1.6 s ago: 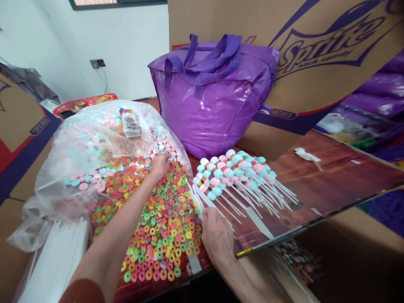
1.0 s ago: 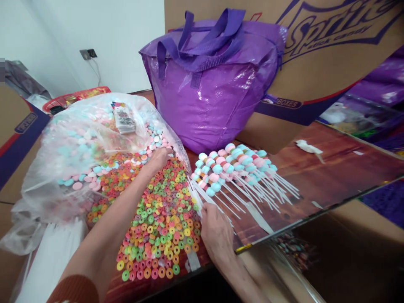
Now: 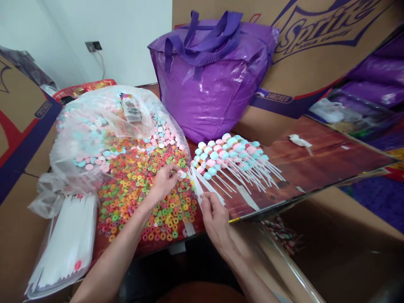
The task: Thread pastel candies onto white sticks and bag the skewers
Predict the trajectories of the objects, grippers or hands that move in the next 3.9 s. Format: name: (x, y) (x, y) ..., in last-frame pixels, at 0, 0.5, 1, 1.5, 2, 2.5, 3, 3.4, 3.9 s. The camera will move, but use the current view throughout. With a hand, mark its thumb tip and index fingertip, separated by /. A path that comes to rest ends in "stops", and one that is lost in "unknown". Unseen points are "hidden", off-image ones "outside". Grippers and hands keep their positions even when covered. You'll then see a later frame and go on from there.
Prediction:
white stick: (195, 188) (193, 189) (182, 192) (177, 196) (193, 193) (195, 194) (196, 194) (184, 190) (178, 193)
pastel marshmallow candy: (183, 174) (182, 176) (171, 177) (168, 182) (190, 186) (191, 187) (191, 187) (186, 192) (180, 194)
left hand: (182, 173)/(181, 174) (184, 178)/(182, 175) (175, 180)/(174, 173) (168, 185)/(170, 179) (175, 188)/(180, 186) (177, 185)/(179, 186) (181, 185)/(186, 185) (175, 181)/(172, 177) (169, 184)/(166, 179)
right hand: (205, 197)/(201, 200) (203, 201)/(197, 203) (194, 205)/(184, 198) (183, 205)/(173, 196) (197, 200)/(190, 194) (199, 200)/(194, 195) (201, 200)/(195, 198) (197, 205)/(189, 200) (192, 209)/(183, 201)

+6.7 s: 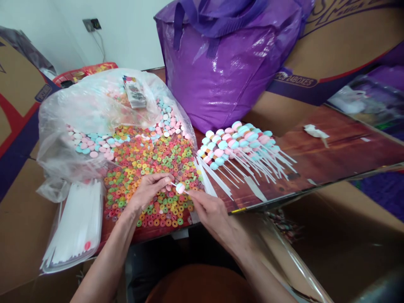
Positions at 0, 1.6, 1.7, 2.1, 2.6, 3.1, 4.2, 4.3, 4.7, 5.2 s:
white stick: (182, 189) (182, 172) (182, 173) (182, 173) (185, 170) (180, 177) (188, 177) (188, 179) (185, 179) (182, 176)
pastel marshmallow candy: (181, 189) (184, 174) (183, 174) (183, 175) (187, 171) (180, 176) (190, 179) (189, 180) (187, 182) (184, 179)
pale pink marshmallow candy: hidden hidden hidden hidden (173, 146) (169, 160) (184, 170) (183, 172) (180, 173) (177, 170)
green candy ring: (176, 185) (179, 169) (179, 170) (178, 169) (182, 166) (176, 170) (187, 174) (186, 176) (184, 177) (181, 174)
left hand: (172, 178)/(174, 177) (173, 128)/(174, 131) (174, 130)/(175, 132) (171, 136)/(173, 131) (176, 148)/(174, 143) (171, 163)/(171, 158) (164, 160)/(169, 156) (164, 160)/(168, 158) (165, 159)/(167, 160) (164, 152)/(164, 156)
right hand: (194, 197)/(184, 192) (193, 183)/(187, 181) (193, 184)/(187, 181) (193, 183)/(187, 184) (194, 182)/(187, 183) (188, 186)/(181, 187) (194, 183)/(191, 189) (194, 184)/(190, 190) (192, 186)/(188, 191) (190, 184)/(185, 188)

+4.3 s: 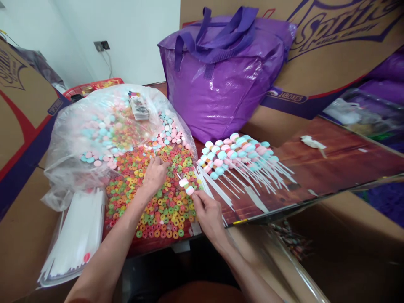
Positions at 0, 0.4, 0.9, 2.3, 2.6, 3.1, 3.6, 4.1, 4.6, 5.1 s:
white stick: (188, 189) (186, 189) (183, 186) (180, 191) (177, 192) (188, 185) stops
pastel marshmallow candy: (190, 190) (188, 192) (184, 189) (181, 191) (178, 194) (191, 188) stops
pale pink marshmallow candy: (184, 182) (181, 183) (178, 180) (173, 185) (173, 188) (186, 179) stops
green candy ring: (187, 186) (185, 187) (181, 184) (178, 188) (176, 191) (188, 184) stops
small candy ring: hidden hidden (162, 165) (169, 180) (169, 183) (183, 175) (178, 177) (177, 177) (177, 177) (180, 175)
left hand: (165, 169)/(169, 167) (166, 168)/(168, 169) (165, 162)/(165, 166) (169, 180)/(168, 175) (173, 184)/(175, 182) (173, 143)/(176, 142) (174, 142)/(176, 141) (178, 143)/(180, 139) (180, 141)/(181, 140) (176, 155)/(173, 153)
right hand: (194, 194)/(191, 200) (193, 196)/(189, 201) (190, 194)/(185, 198) (188, 195)/(184, 204) (185, 198)/(180, 205) (195, 193)/(191, 199) stops

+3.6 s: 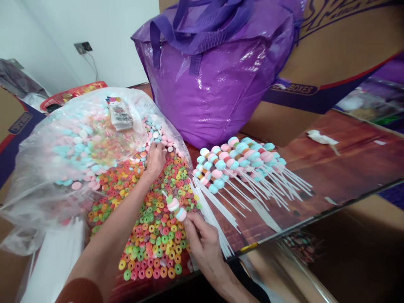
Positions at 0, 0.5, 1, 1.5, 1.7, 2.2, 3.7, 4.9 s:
white stick: (178, 210) (177, 210) (177, 211) (178, 210) (176, 211) (169, 215) (176, 220) hidden
pastel marshmallow candy: (181, 215) (180, 214) (180, 214) (182, 214) (180, 215) (173, 219) (175, 218) hidden
pale pink marshmallow candy: (174, 205) (172, 205) (171, 204) (174, 203) (173, 204) (165, 209) (169, 210) hidden
pink marshmallow candy: hidden hidden hidden (159, 171) (156, 187) (148, 193) (163, 203) hidden
green candy ring: (177, 210) (177, 210) (176, 210) (178, 209) (176, 210) (169, 214) (172, 214) hidden
small candy ring: (169, 199) (168, 199) (168, 199) (171, 197) (168, 198) (161, 204) (165, 207) hidden
left hand: (164, 150)/(166, 149) (168, 151)/(171, 147) (172, 149)/(172, 147) (164, 172)/(162, 167) (160, 190)/(158, 183) (149, 198)/(150, 188) (161, 206)/(162, 196) (159, 208)/(160, 200)
right hand: (187, 221)/(182, 225) (187, 220)/(182, 226) (186, 220)/(182, 227) (187, 220)/(183, 226) (185, 222)/(181, 228) (180, 226)/(176, 231) (180, 224)/(174, 232) (221, 216)/(216, 212)

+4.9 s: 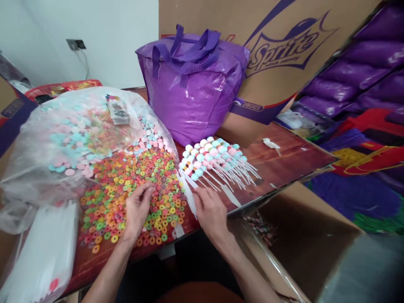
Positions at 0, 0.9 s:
left hand: (152, 188)/(152, 184) (148, 146)/(150, 146)

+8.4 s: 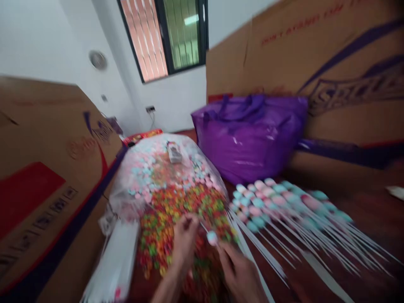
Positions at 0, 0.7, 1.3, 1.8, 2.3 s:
white stick: (208, 233) (209, 244) (224, 234) (221, 235) (221, 229)
blue marshmallow candy: (212, 238) (213, 250) (228, 240) (225, 240) (223, 233)
pink marshmallow candy: hidden hidden hidden (209, 184) (208, 210)
orange candy ring: hidden (208, 244) (223, 233) (220, 234) (218, 225)
left hand: (201, 219)/(201, 224) (210, 240)/(203, 230) (210, 184)/(212, 187) (212, 186)/(210, 184) (214, 214)/(209, 206)
right hand: (221, 249)/(214, 256) (221, 259)/(212, 263) (236, 249)/(228, 249) (234, 250)/(227, 253) (232, 244)/(222, 239)

